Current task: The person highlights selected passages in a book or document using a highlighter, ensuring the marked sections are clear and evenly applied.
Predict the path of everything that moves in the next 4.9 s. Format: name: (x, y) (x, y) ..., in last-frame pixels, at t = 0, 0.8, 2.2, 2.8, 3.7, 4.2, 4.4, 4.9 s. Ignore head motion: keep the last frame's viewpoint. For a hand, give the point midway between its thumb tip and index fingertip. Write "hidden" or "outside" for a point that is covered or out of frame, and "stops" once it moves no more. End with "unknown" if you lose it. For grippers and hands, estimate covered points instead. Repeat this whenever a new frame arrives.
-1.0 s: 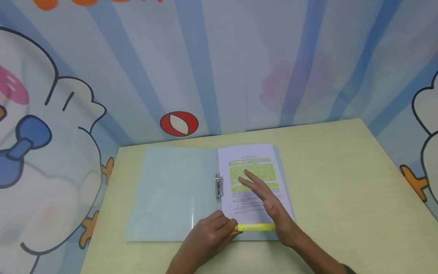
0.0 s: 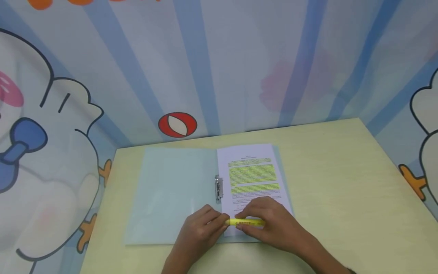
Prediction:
yellow highlighter: (241, 222) (245, 217) (283, 180) (292, 176) (297, 172) (299, 174) (299, 175) (298, 180)
left hand: (229, 215) (223, 209) (211, 212) stops
right hand: (235, 218) (240, 213) (277, 176) (285, 170) (289, 168) (291, 169) (291, 171) (292, 173)

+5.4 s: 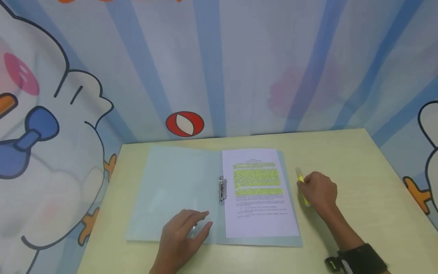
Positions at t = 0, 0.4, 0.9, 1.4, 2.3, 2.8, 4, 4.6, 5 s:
light blue folder with document: (214, 196) (214, 196) (214, 196) (214, 196) (215, 196) (215, 196) (218, 194) (224, 194) (228, 194)
left hand: (211, 214) (201, 206) (163, 194) (147, 196) (149, 198) (144, 193) (155, 183) (169, 180) (176, 179)
right hand: (294, 180) (295, 180) (288, 171) (277, 192) (280, 198) stops

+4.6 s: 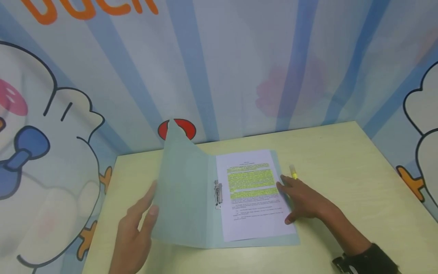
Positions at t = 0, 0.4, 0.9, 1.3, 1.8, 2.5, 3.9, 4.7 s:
light blue folder with document: (215, 197) (218, 197) (225, 197) (235, 196) (241, 194) (248, 193) stops
left hand: (161, 188) (168, 186) (185, 184) (202, 189) (214, 194) (223, 199) (232, 208) (228, 197)
right hand: (275, 198) (275, 197) (275, 197) (275, 198) (275, 197) (276, 197) (261, 195) (258, 204)

